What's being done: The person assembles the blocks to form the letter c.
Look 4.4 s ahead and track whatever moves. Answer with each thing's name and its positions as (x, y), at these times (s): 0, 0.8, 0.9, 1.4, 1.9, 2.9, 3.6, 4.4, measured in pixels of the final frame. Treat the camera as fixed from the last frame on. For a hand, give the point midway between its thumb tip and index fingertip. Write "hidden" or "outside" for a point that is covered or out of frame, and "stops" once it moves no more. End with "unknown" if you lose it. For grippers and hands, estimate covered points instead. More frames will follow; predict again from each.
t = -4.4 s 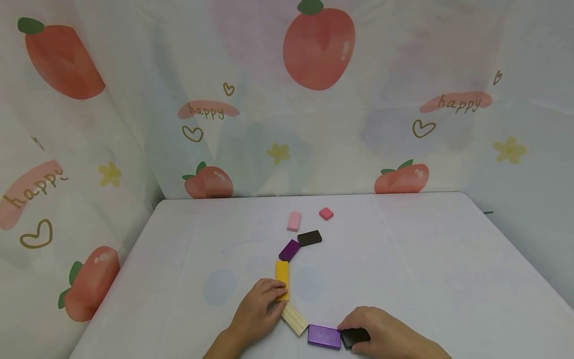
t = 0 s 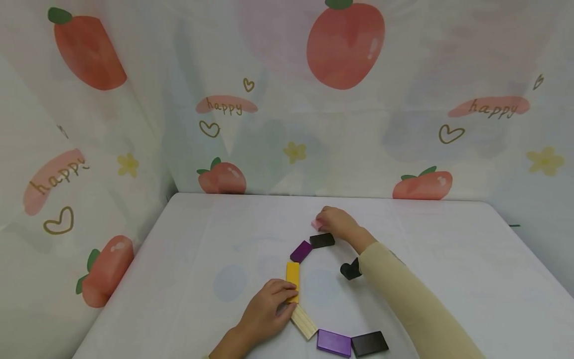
light pink rectangular block: (317, 223) (328, 224) (328, 224) (336, 227) (339, 232) (343, 238) stops
right hand: (328, 226) (339, 225) (339, 225) (346, 229) (349, 233) (354, 240) stops

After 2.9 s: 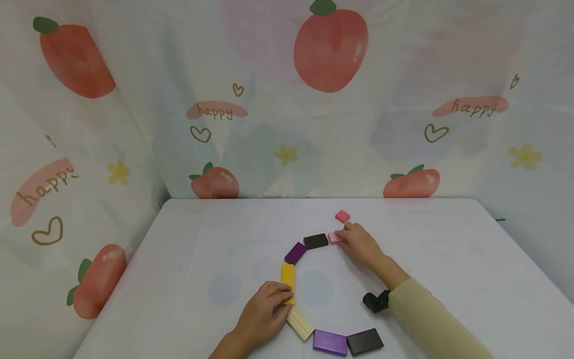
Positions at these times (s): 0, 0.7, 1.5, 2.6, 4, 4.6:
right hand: (346, 240) (347, 240) (347, 243) (346, 243) (349, 221) (349, 217)

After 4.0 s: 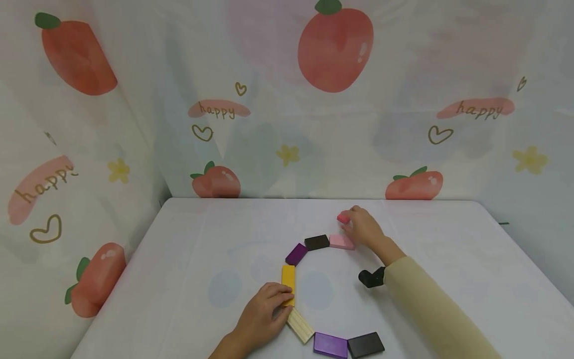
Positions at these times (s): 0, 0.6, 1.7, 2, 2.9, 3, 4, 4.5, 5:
small hot pink square block: (343, 217) (342, 219) (359, 230) (366, 235) (376, 254) (378, 255) (381, 268) (382, 272) (383, 279)
right hand: (351, 222) (351, 219) (366, 230) (372, 236) (384, 255) (384, 257) (388, 273) (388, 274) (388, 281)

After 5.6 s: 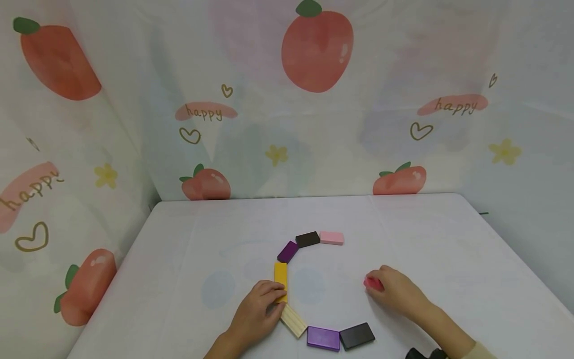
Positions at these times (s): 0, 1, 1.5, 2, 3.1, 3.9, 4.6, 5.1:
small hot pink square block: (372, 283) (372, 301) (373, 308) (373, 314) (376, 323) stops
right hand: (376, 285) (375, 302) (375, 307) (374, 314) (376, 323) stops

